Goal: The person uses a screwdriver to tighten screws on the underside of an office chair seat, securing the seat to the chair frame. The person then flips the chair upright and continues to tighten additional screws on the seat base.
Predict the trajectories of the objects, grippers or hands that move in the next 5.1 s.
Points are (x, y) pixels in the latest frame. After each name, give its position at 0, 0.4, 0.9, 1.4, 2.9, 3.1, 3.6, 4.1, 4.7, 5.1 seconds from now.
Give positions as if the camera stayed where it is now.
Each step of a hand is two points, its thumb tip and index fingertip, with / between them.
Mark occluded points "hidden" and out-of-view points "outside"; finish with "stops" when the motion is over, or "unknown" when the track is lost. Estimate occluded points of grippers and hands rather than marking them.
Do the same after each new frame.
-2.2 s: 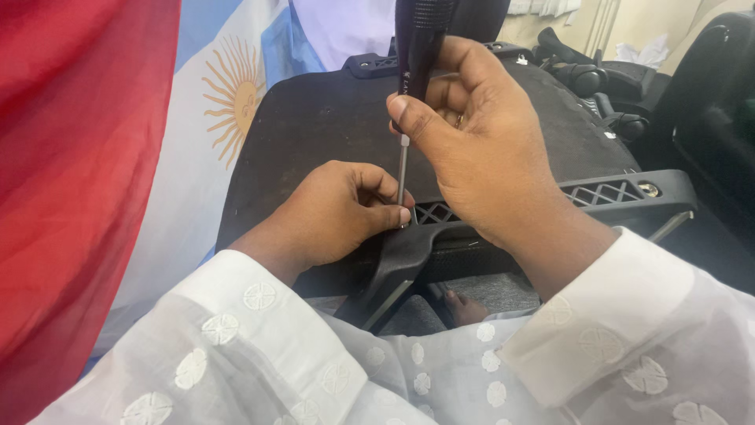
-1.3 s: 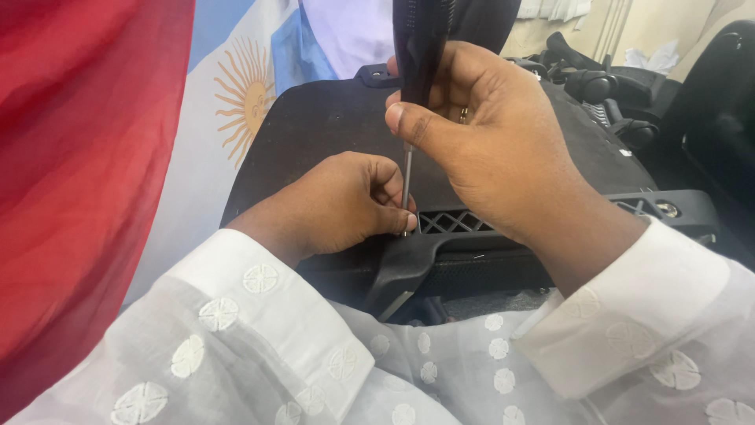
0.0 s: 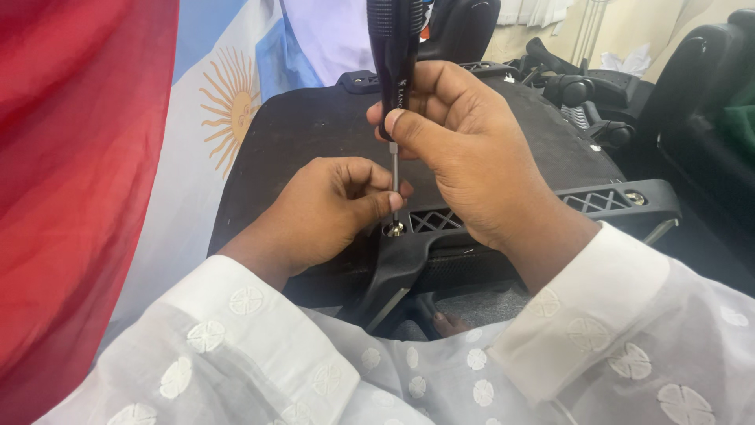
black-handled screwdriver: (395, 89) (405, 87) (424, 85) (425, 91) (413, 90) (404, 93) (397, 92) (390, 97) (360, 118) (406, 92)
left hand: (399, 200)/(407, 196) (409, 205)/(398, 204) (409, 207)/(402, 205) (395, 186)/(411, 172) (409, 197)/(412, 190) (413, 201)/(400, 192) (417, 193)/(418, 187) (427, 199)/(386, 195) (420, 193)/(407, 181) (415, 180)/(423, 171)
right hand: (390, 114)/(383, 82) (389, 130)/(386, 110) (387, 126)/(391, 105) (421, 120)/(395, 82) (401, 120)/(394, 84) (387, 130)/(386, 100) (403, 122)/(391, 100) (382, 129)/(392, 102) (354, 172)/(360, 128) (400, 113)/(387, 96)

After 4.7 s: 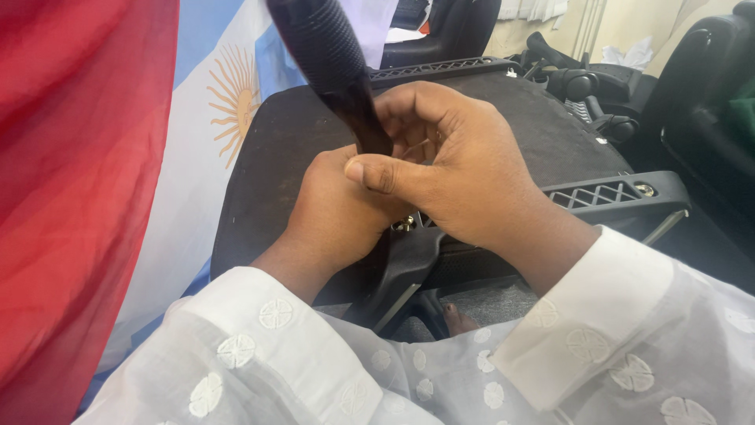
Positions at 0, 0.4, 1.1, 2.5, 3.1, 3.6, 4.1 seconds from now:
black-handled screwdriver: (359, 116) (405, 89) (405, 88) (419, 84) (414, 88) (431, 91) (417, 81)
left hand: (421, 191)/(408, 180) (416, 178)/(424, 169) (426, 192)/(392, 192) (419, 188)/(423, 181) (427, 198)/(404, 196) (422, 199)/(414, 196) (424, 199)/(407, 195)
right hand: (354, 171)/(360, 126) (399, 111)/(386, 93) (381, 130)/(391, 102) (408, 105)/(403, 82) (400, 121)/(406, 81) (396, 122)/(407, 89) (404, 117)/(405, 64)

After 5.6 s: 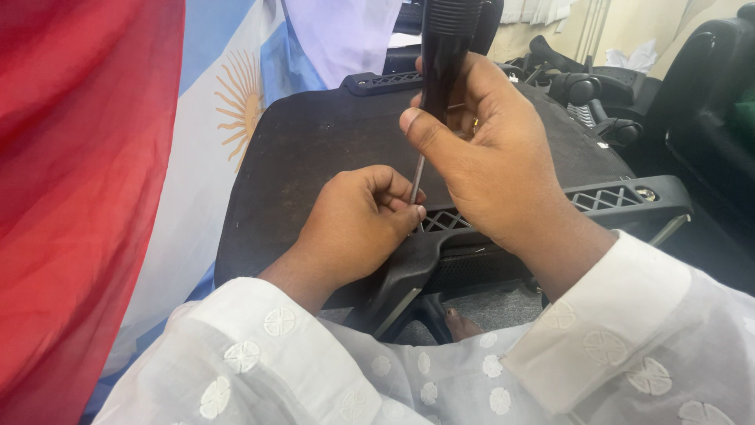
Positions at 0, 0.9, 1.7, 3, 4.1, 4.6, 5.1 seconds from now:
black-handled screwdriver: (435, 90) (427, 89) (433, 89) (438, 87) (466, 88) (518, 92) (513, 124)
black office chair seat with armrests: (399, 157) (399, 157) (399, 157) (399, 157) (399, 157) (399, 157) (413, 164)
silver screw: (410, 218) (408, 215) (408, 214) (409, 214) (409, 216) (403, 200) hidden
left hand: (422, 214)/(417, 209) (426, 214)/(424, 197) (413, 218)/(420, 202) (419, 219)/(416, 212) (418, 225)/(415, 214) (401, 185)/(402, 174) (455, 261)/(414, 204)
right hand: (412, 124)/(421, 86) (405, 128)/(419, 73) (419, 117)/(416, 64) (408, 111)/(415, 60) (438, 91)/(446, 58) (523, 38)/(505, 35) (492, 83)/(484, 120)

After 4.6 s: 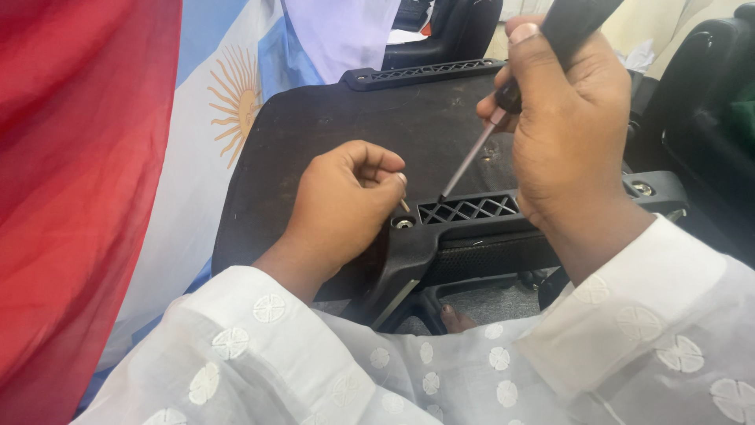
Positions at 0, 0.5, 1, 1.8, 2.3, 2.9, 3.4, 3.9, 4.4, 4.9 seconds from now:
black-handled screwdriver: (519, 85) (513, 118) (499, 162) (536, 91) (517, 96) (505, 94) (505, 102) (478, 103) (454, 120) (510, 82)
black office chair seat with armrests: (419, 153) (414, 158) (413, 153) (412, 136) stops
silver screw: hidden hidden (473, 215) (473, 215) (473, 215) (466, 216) (468, 218) (453, 214) (437, 220) (468, 223)
left hand: (400, 180)/(401, 169) (454, 256)/(413, 199) (410, 271)/(416, 190) (444, 184)/(438, 145) (492, 188)/(496, 179) (477, 187)/(479, 179) (482, 192)/(482, 186) (464, 190)/(466, 188) (445, 197)/(439, 194) (479, 212)/(481, 210)
right hand: (525, 30)/(507, 28) (493, 77)/(484, 114) (456, 140)/(471, 171) (556, 23)/(530, 75) (505, 41)/(497, 76) (482, 57)/(477, 61) (488, 83)/(483, 70) (475, 112)/(496, 134) (456, 106)/(448, 98) (480, 114)/(485, 91)

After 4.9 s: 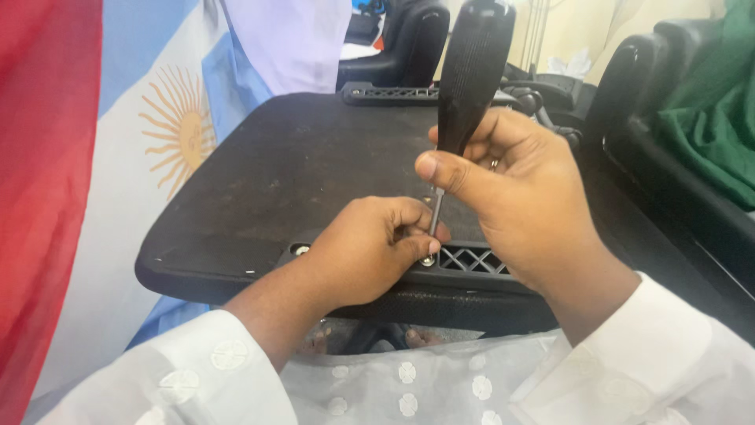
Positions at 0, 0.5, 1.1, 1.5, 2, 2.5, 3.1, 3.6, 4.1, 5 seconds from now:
black-handled screwdriver: (454, 132) (452, 139) (463, 131) (446, 133) (465, 126) (474, 130) (463, 135) (453, 128) (436, 136) (451, 125)
left hand: (437, 246)/(440, 242) (442, 249)/(434, 253) (448, 245)/(433, 249) (445, 228)/(454, 226) (452, 227)/(447, 232) (447, 237)/(445, 238) (447, 230)/(436, 231) (440, 226)/(445, 219) (447, 236)/(428, 235) (442, 223)/(443, 217)
right hand: (429, 162)/(433, 139) (429, 174)/(428, 156) (436, 150)/(434, 136) (448, 160)/(428, 131) (446, 152)/(444, 126) (442, 160)/(448, 140) (443, 156)/(444, 129) (431, 139)/(427, 110) (437, 158)/(417, 113) (423, 137)/(426, 108)

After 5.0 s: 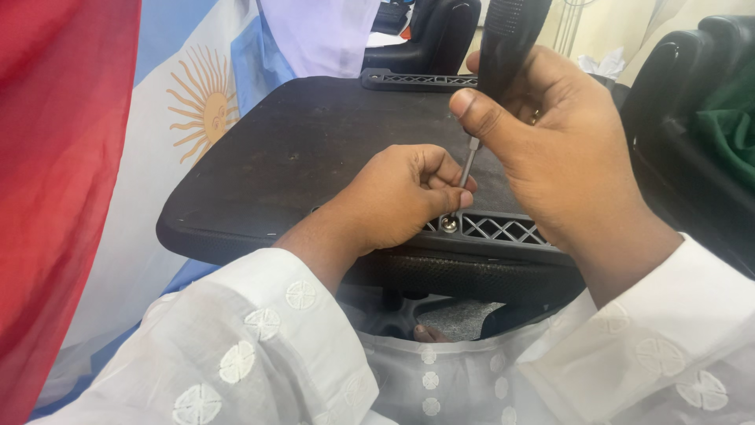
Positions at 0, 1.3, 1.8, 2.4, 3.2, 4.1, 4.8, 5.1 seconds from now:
black-handled screwdriver: (491, 89) (497, 94) (489, 94) (492, 98) (494, 96) (471, 115) (481, 112) (494, 107)
left hand: (467, 199)/(468, 193) (466, 200)/(461, 195) (469, 198)/(470, 197) (473, 202)/(464, 195) (468, 197)/(473, 185) (469, 210)/(466, 209) (477, 208)/(484, 206) (474, 210)/(480, 204)
right hand: (461, 99)/(465, 71) (459, 111)/(473, 84) (478, 118)/(465, 72) (465, 118)/(465, 92) (465, 116)/(463, 87) (453, 147)/(457, 107) (465, 145)/(465, 124) (483, 130)/(469, 123)

